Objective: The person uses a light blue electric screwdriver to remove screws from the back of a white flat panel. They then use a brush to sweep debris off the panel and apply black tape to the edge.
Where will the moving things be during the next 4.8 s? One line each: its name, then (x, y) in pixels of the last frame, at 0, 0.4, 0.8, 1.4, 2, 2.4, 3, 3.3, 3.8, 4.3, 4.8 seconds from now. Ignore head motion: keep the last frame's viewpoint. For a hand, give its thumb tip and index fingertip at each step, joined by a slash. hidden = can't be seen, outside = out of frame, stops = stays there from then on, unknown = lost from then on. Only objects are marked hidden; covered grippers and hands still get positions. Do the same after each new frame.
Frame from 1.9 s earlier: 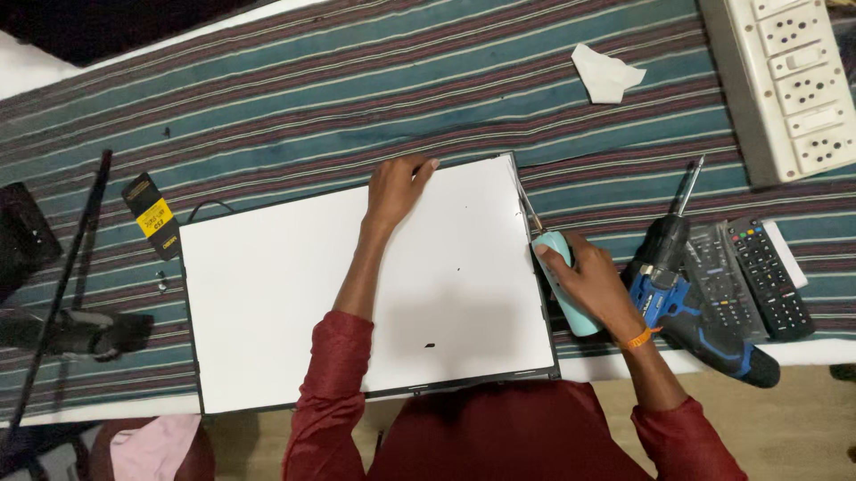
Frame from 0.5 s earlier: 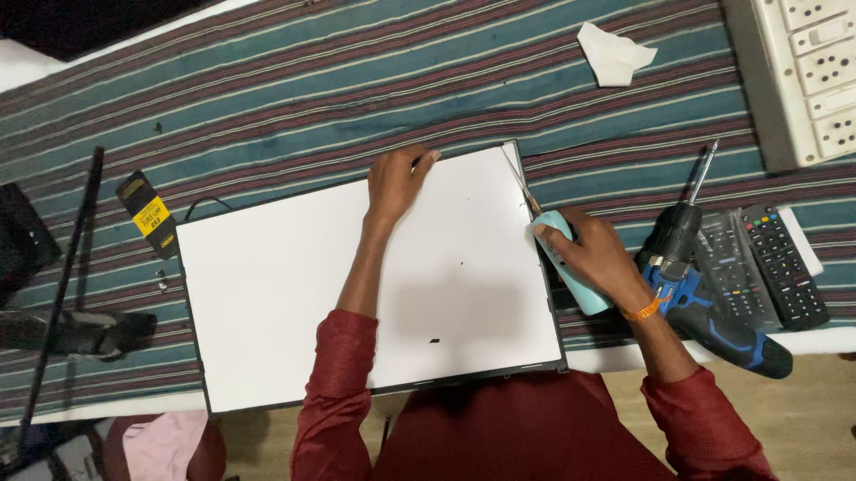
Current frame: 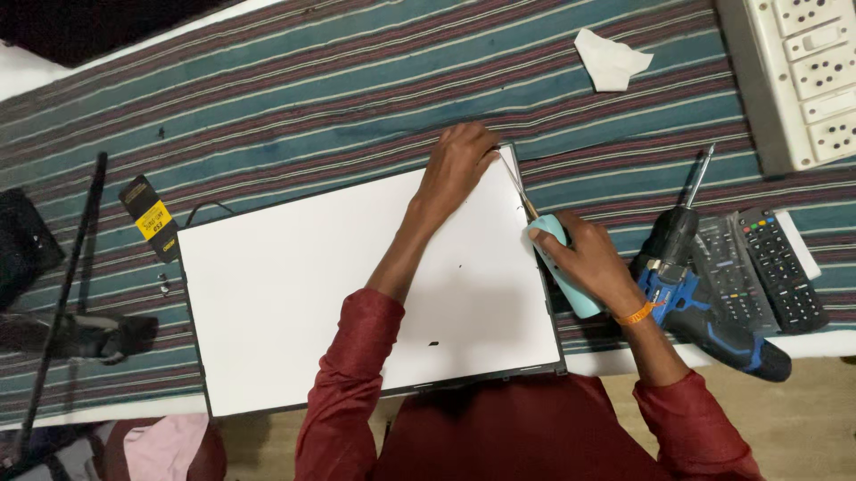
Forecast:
light blue electric screwdriver: (554, 247) (556, 244) (565, 246) (567, 235) hidden hidden (569, 246) stops
long thin black tape strip: hidden (497, 144) (487, 145) (464, 140) (362, 161) (56, 230) (219, 344) (153, 304) (139, 217) (179, 258) (240, 321)
left hand: (498, 157)/(497, 138) (489, 147)/(491, 142) (475, 142)/(475, 142) (460, 138)/(458, 142) (316, 152)/(319, 155) outside (170, 443)/(172, 427) (61, 425)/(71, 411) (243, 252)/(250, 244) (132, 312)/(152, 276) (167, 332)/(205, 269)
right hand: (531, 233)/(552, 238) (535, 231)/(552, 233) (547, 232)/(564, 220) (556, 211)/(579, 191) (511, 148)/(506, 141) (512, 146)/(510, 137) (207, 304)/(176, 284) (177, 265)/(171, 262) (40, 239)/(47, 238) outside (250, 357)/(223, 328)

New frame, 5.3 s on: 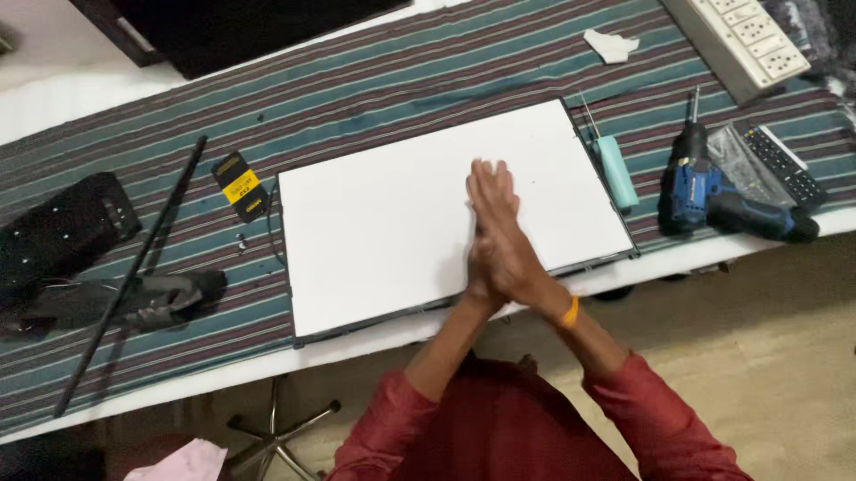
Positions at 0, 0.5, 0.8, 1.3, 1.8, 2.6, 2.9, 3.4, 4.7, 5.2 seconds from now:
paintbrush with dark red handle: hidden hidden hidden hidden hidden hidden (504, 339) (536, 347) (293, 215) (250, 228)
wooden drawer with grey front: hidden hidden hidden hidden hidden (416, 370) (425, 374) (419, 377) (366, 271) hidden
left hand: (465, 220)/(479, 157) (557, 304)/(560, 227) (578, 325)/(560, 257) (481, 327)/(489, 326) (441, 365)/(446, 365) (399, 403)/(379, 375) (404, 437)/(393, 408) (414, 462)/(403, 426) (270, 304)/(281, 292) (284, 294)/(287, 281)
right hand: (481, 226)/(476, 155) (605, 320)/(608, 237) (593, 334)/(588, 283) (575, 345)/(574, 332) (471, 360)/(466, 347) (415, 399)/(418, 386) (518, 319)/(523, 323) (522, 325)/(525, 315) (288, 233)/(268, 216) (227, 219)/(208, 202)

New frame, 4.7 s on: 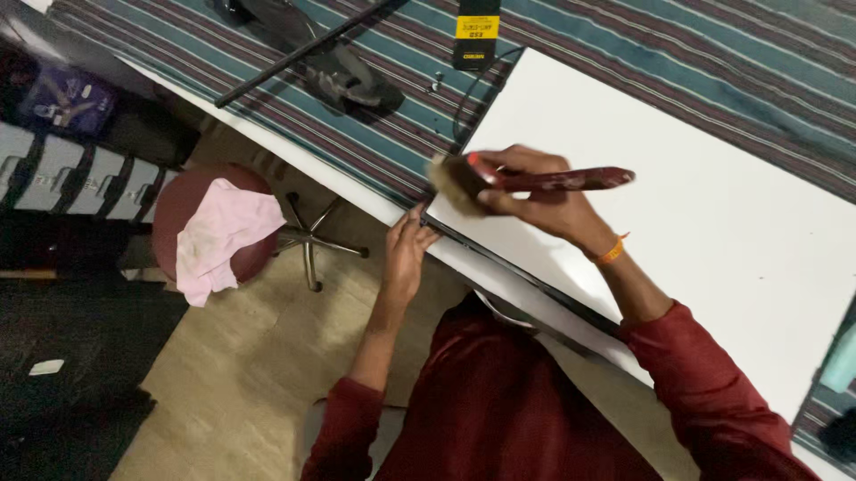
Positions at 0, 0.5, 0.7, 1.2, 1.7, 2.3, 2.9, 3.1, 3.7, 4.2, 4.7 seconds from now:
paintbrush with dark red handle: (515, 180) (471, 164) outside outside outside outside outside outside outside (783, 294) (773, 301)
left hand: (413, 216)/(426, 205) (430, 217)/(439, 200) (429, 224)/(439, 210) (428, 227)/(436, 215) (428, 236)/(437, 222) (424, 161)/(421, 150) (653, 116)/(648, 113) (643, 112)/(641, 110) (623, 92)/(626, 90) (654, 110)/(654, 113) (643, 107)/(657, 109)
right hand: (498, 200)/(494, 162) (460, 136)/(456, 97) (515, 18)/outside outside outside outside outside outside (839, 296)/outside (763, 271)/(796, 264) (757, 273)/(791, 268)

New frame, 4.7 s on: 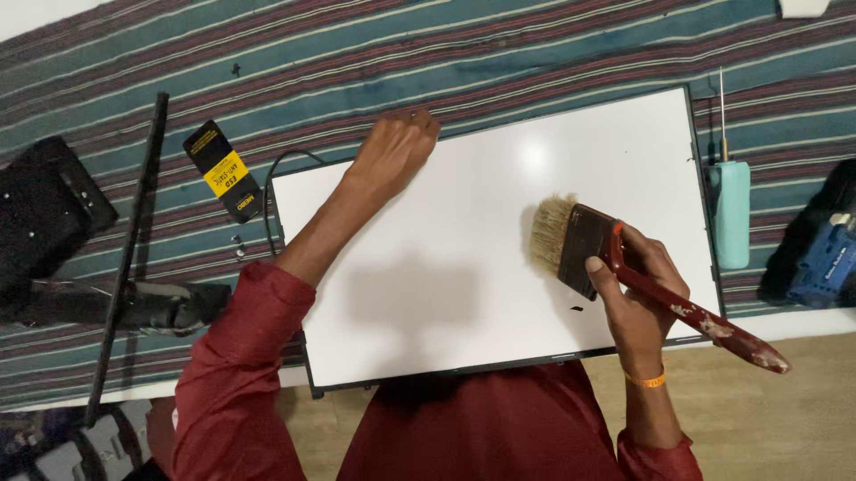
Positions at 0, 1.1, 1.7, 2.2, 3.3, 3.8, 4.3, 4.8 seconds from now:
paintbrush with dark red handle: (622, 266) (620, 261) (602, 265) (624, 272) (633, 265) stops
left hand: (407, 139)/(418, 132) (303, 87)/(307, 95) (315, 69)/(316, 53) (503, 118)/(505, 121) (503, 118)/(503, 128) (499, 122)/(496, 118) (501, 94)/(490, 101) (503, 112)/(503, 115)
right hand: (588, 257)/(617, 224) (588, 253)/(615, 221) (569, 259)/(595, 226) (593, 260)/(620, 229) (603, 254)/(630, 224) stops

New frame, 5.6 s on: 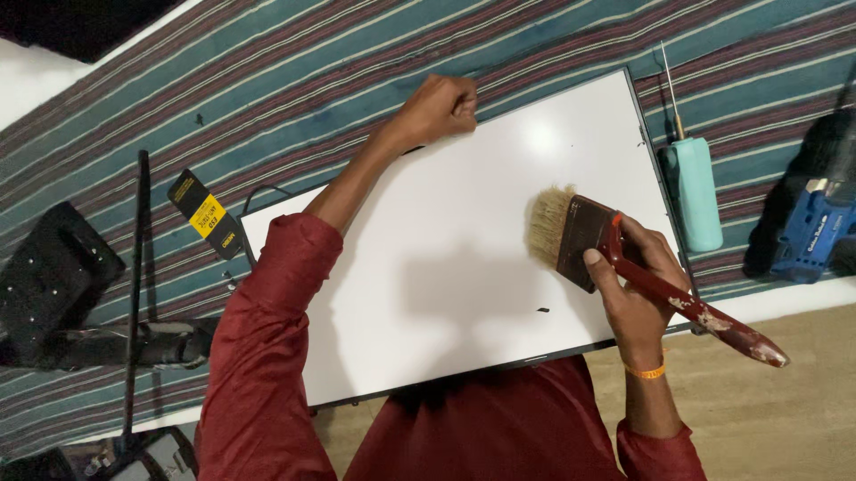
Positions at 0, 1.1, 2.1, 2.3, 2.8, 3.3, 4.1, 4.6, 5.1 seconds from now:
paintbrush with dark red handle: (621, 259) (623, 258) (617, 257) (616, 255) (608, 255) (607, 257) (605, 256) (590, 245) (768, 82)
short black tape scrap: hidden (472, 136) (463, 136) (461, 128) (418, 95) hidden hidden hidden hidden
left hand: (466, 119)/(458, 113) (476, 114)/(465, 117) (480, 121)/(476, 128) (471, 101)/(463, 117) (412, 73)/(405, 80) (467, 107)/(457, 108) (396, 67)/(416, 41) (431, 81)/(435, 64) (422, 84)/(427, 72)
right hand: (588, 248)/(617, 216) (590, 247)/(620, 214) (583, 245)/(613, 213) (583, 246)/(612, 212) (575, 245)/(602, 211) (575, 247)/(602, 213) (571, 246)/(597, 213) (558, 229)/(583, 192) (675, 95)/(691, 56)

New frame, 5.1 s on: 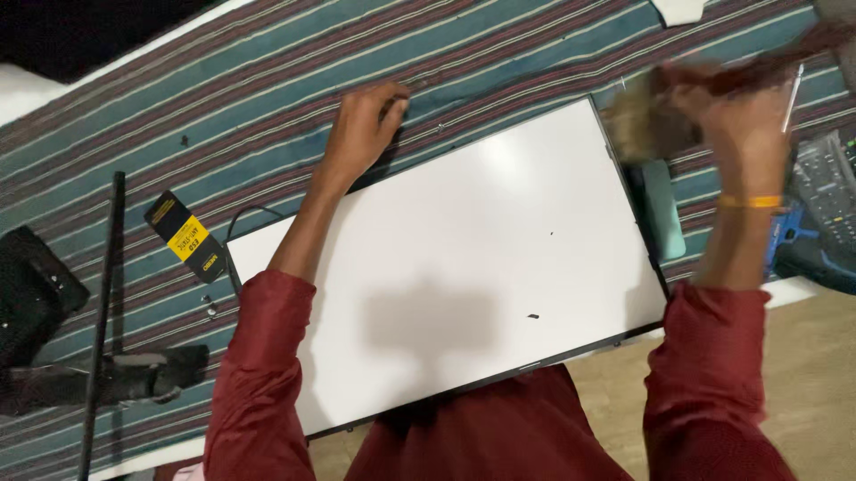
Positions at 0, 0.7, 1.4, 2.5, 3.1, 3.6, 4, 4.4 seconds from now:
paintbrush with dark red handle: (709, 96) (702, 120) (607, 197) (587, 206) (573, 218) (569, 222) stops
left hand: (405, 104)/(409, 93) (424, 125)/(425, 125) (451, 145)/(440, 151) (183, 104)/(198, 110) (336, 90)/(344, 90) (368, 73)/(360, 97) (375, 69)/(373, 86) (353, 54)/(365, 64)
right hand: (634, 109)/(643, 76) (667, 120)/(698, 84) (575, 193)/(601, 159) (554, 205)/(578, 167) (546, 216)/(565, 179) (541, 220)/(558, 185) stops

